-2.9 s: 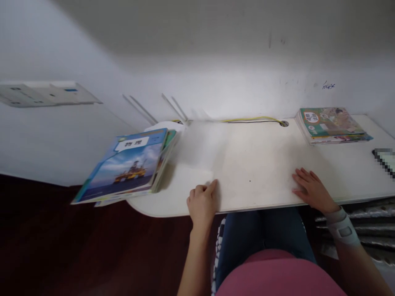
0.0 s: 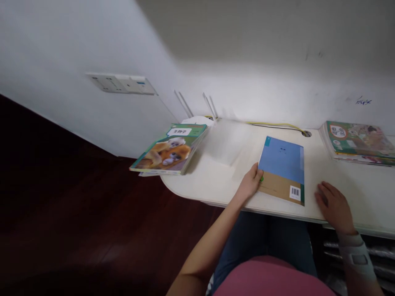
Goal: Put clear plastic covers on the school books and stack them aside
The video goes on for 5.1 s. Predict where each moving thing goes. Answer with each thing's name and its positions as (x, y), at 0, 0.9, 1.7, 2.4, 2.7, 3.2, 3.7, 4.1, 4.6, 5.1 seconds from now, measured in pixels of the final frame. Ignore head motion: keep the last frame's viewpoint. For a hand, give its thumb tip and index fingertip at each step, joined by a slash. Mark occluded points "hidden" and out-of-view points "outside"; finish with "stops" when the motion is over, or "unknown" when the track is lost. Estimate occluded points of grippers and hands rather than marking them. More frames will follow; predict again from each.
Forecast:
clear plastic book cover: (281, 173) (281, 173) (281, 173) (281, 173) (281, 173) (281, 173) (281, 173) (275, 170) stops
blue physics textbook: (282, 169) (262, 166) (259, 167) (258, 167) (259, 167) (265, 166) (267, 168) (270, 166) stops
left hand: (263, 170)/(265, 165) (233, 170)/(237, 161) (233, 185)/(234, 179) (235, 195)/(234, 180) (236, 184)/(238, 184) (264, 175)/(260, 159) (278, 186)/(274, 166) (292, 189)/(297, 172) (289, 192)/(292, 181) (300, 190)/(302, 184)
right hand: (316, 195)/(317, 186) (302, 196)/(302, 184) (268, 199)/(269, 181) (269, 198)/(269, 182) (260, 196)/(262, 184) (279, 178)/(279, 184) (280, 176)/(278, 190) (320, 179)/(316, 172) (311, 183)/(310, 172) (319, 183)/(318, 168)

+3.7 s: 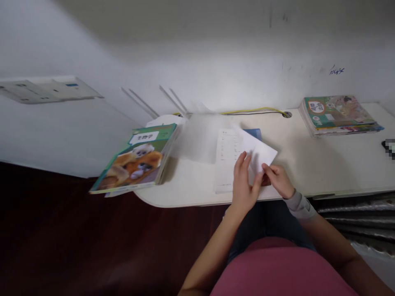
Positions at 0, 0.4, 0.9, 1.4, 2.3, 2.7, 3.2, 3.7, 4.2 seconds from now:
blue physics textbook: (246, 160) (251, 156) (250, 156) (252, 156) (255, 157) stops
left hand: (261, 175)/(253, 156) (279, 174)/(281, 156) (277, 176)/(278, 165) (286, 173)/(288, 167) (289, 174)/(293, 171) (292, 152)/(286, 139) (292, 154)/(288, 144) (294, 161)/(288, 146) (297, 160)/(289, 144)
right hand: (262, 165)/(263, 178) (303, 159)/(299, 152) (297, 163)/(294, 153) (304, 162)/(301, 148) (294, 164)/(293, 155) (295, 163)/(293, 158) (295, 162)/(294, 155) (290, 167)/(293, 156) (300, 162)/(305, 150)

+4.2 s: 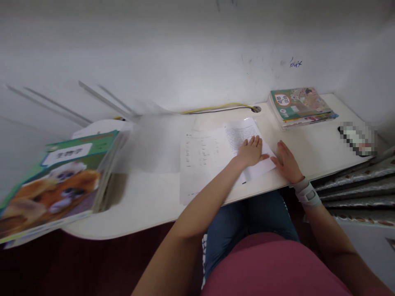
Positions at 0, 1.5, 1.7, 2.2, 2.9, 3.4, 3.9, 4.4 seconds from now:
left hand: (269, 155)/(261, 140) (270, 163)/(264, 149) (271, 166)/(265, 149) (268, 167)/(265, 150) (267, 167)/(260, 143) (268, 162)/(260, 140) (271, 157)/(264, 132) (254, 159)/(246, 139)
right hand: (272, 157)/(276, 144) (280, 155)/(275, 146) (279, 156)/(276, 147) (269, 159)/(267, 150) (265, 148)/(261, 140) (267, 143)/(266, 132) (266, 145)/(268, 133) (274, 155)/(277, 140)

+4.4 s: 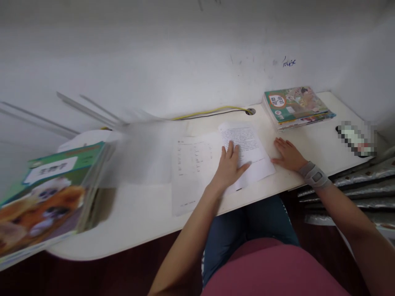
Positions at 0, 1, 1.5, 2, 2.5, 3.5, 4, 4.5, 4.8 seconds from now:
blue physics textbook: (223, 165) (225, 165) (225, 164) (226, 163) (229, 162) (228, 163) (229, 164) (235, 157) (235, 157)
left hand: (249, 164)/(240, 143) (246, 162)/(235, 140) (246, 163)/(237, 140) (240, 156)/(230, 140) (196, 161)/(188, 152) (194, 163)/(180, 153) (188, 161)/(173, 151) (197, 165)/(194, 158) (189, 164)/(190, 161)
right hand: (270, 159)/(274, 142) (270, 164)/(270, 144) (270, 165)/(269, 146) (269, 166)/(269, 146) (265, 161)/(266, 146) (246, 171)/(254, 155) (223, 203)/(221, 173) (232, 186)/(235, 159) (236, 186)/(236, 164)

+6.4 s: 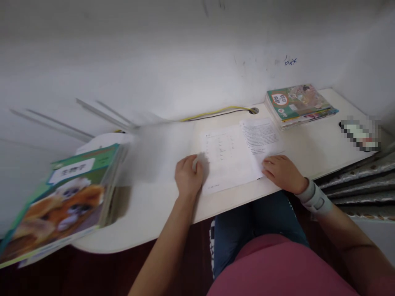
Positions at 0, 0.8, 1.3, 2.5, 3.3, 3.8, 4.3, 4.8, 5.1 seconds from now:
clear plastic book cover: (239, 161) (239, 161) (239, 161) (247, 161) (239, 166) (239, 166) (245, 162) (242, 162) (242, 161)
blue physics textbook: (245, 156) (243, 155) (251, 151) (251, 156) (250, 157) (258, 156) (265, 153) (258, 156) (260, 155)
left hand: (202, 163)/(201, 157) (215, 145)/(215, 147) (245, 141)/(245, 140) (230, 197)/(218, 173) (220, 159)/(235, 159) (248, 162)/(249, 167) (243, 168)/(240, 163) (219, 172)/(208, 160) (215, 171)/(206, 160)
right hand: (262, 171)/(262, 168) (250, 166)/(250, 156) (281, 119)/(268, 130) (285, 147)/(285, 142) (249, 188)/(241, 162) (256, 190)/(260, 154) (250, 169)/(245, 153) (227, 170)/(225, 157) (232, 165)/(231, 153)

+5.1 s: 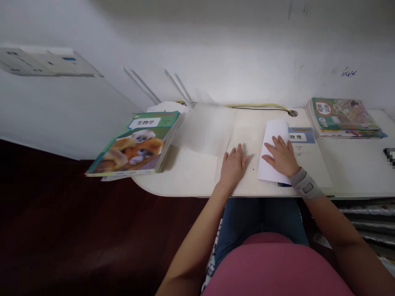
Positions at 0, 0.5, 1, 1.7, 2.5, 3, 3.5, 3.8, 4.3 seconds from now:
blue physics textbook: (291, 155) (289, 156) (286, 156) (287, 157) (288, 157) (283, 158) (279, 158) stops
left hand: (248, 157)/(241, 146) (245, 155)/(239, 143) (251, 163)/(242, 146) (250, 161)/(244, 146) (248, 161)/(245, 148) (255, 165)/(254, 156) (254, 163)/(254, 153) (271, 164)/(268, 152) (281, 161)/(281, 151)
right hand: (263, 156)/(265, 146) (258, 159)/(258, 148) (263, 134)/(265, 120) (266, 132)/(266, 125) (264, 133)/(264, 128) (260, 129)/(260, 122) (270, 158)/(269, 143) (270, 156)/(268, 144) (282, 146)/(277, 138)

